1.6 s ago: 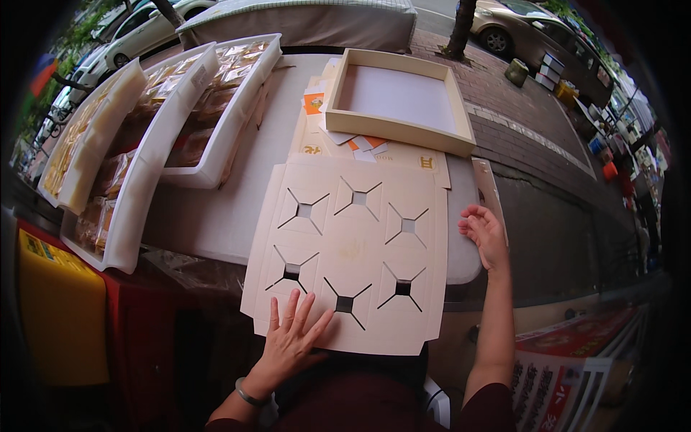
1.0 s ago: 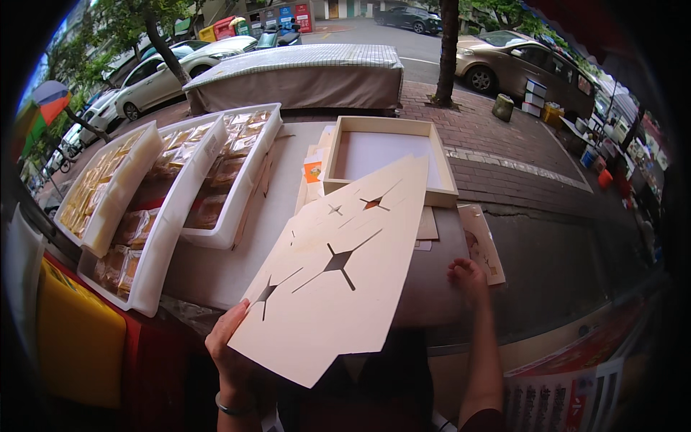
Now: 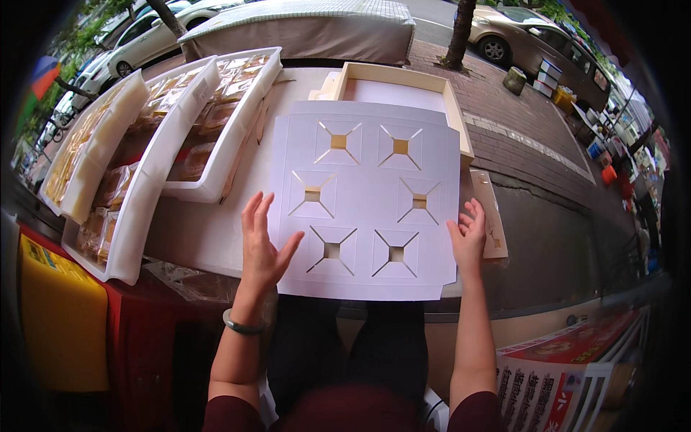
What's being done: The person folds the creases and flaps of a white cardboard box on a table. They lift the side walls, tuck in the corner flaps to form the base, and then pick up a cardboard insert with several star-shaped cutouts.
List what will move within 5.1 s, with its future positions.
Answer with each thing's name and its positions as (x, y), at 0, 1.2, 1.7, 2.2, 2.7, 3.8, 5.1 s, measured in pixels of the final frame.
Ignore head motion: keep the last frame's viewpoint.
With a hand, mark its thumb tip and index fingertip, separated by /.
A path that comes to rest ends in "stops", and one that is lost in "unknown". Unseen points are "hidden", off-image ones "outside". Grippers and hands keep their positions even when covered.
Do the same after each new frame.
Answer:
left hand: (302, 244)/(280, 203) (327, 278)/(320, 272) (346, 302)/(343, 274) (311, 306)/(316, 277) (311, 304)/(302, 270) (330, 308)/(335, 273) (308, 311)/(304, 275)
right hand: (448, 223)/(467, 203) (384, 280)/(393, 278) (352, 300)/(351, 275) (391, 310)/(402, 278) (419, 306)/(434, 279) (381, 306)/(382, 272) (415, 307)/(416, 277)

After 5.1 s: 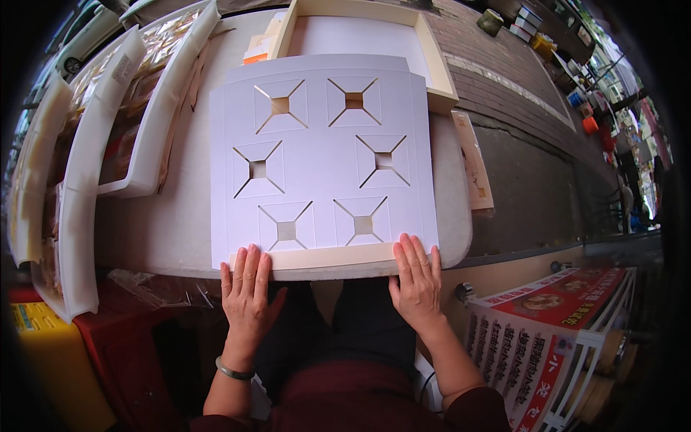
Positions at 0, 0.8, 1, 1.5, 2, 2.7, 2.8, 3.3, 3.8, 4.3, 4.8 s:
left hand: (278, 289)/(265, 253) (260, 277)/(245, 252) (308, 290)/(304, 266) (312, 281)/(302, 245) (261, 286)/(235, 248) (286, 285)/(284, 247) (270, 283)/(260, 243) (260, 271)/(247, 244) (276, 242)/(255, 227) (262, 240)/(247, 233) (250, 240)/(248, 232)
right hand: (398, 275)/(397, 242) (384, 276)/(381, 251) (334, 293)/(321, 270) (325, 280)/(319, 246) (389, 275)/(385, 249) (373, 272)/(381, 231) (391, 271)/(404, 229) (369, 265)/(379, 227) (350, 281)/(345, 277) (350, 282)/(345, 277) (281, 264)/(269, 243)

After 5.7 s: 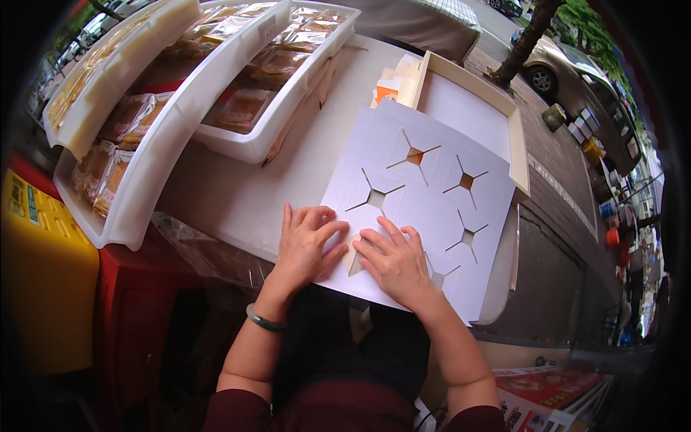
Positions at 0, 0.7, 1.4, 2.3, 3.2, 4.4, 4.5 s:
right hand: (365, 260)/(361, 243) (363, 233)/(383, 227) (350, 260)/(381, 212) (354, 246)/(376, 208) (365, 260)/(384, 213) (383, 236)/(387, 230) (385, 228)/(390, 224)

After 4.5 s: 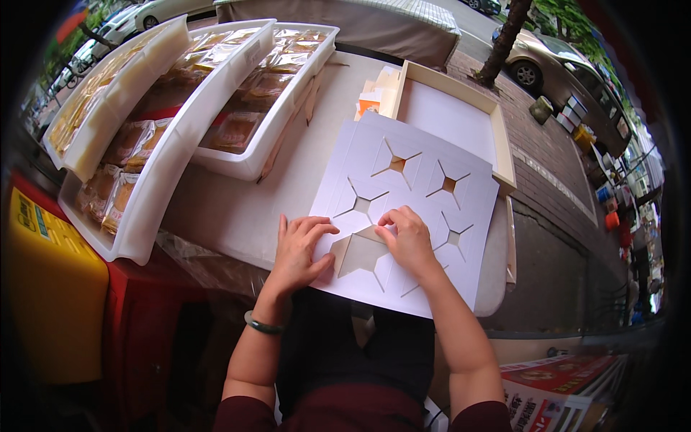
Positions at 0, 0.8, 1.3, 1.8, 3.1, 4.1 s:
left hand: (329, 255)/(337, 233) (334, 254)/(351, 235) (335, 254)/(348, 236) (334, 253)/(349, 236) (336, 256)/(353, 237) (336, 260)/(350, 227)
right hand: (376, 234)/(381, 229) (360, 234)/(389, 224) (387, 247)/(412, 238) (388, 245)/(402, 236) (396, 262)/(386, 247) (410, 264)/(389, 249)

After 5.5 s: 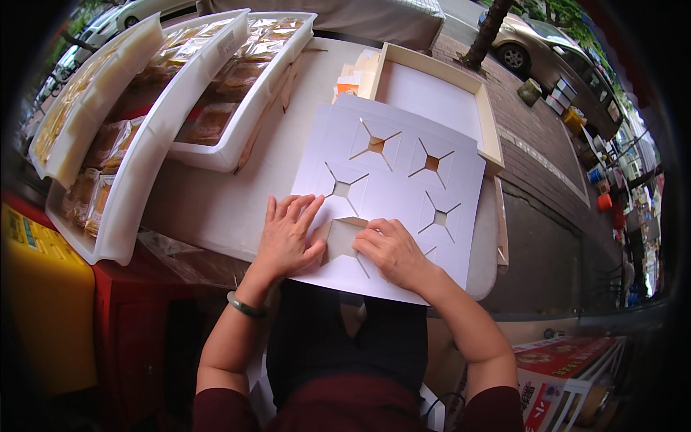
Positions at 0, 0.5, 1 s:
right hand: (371, 249)/(361, 246) (371, 245)/(364, 247) (399, 266)/(384, 252)

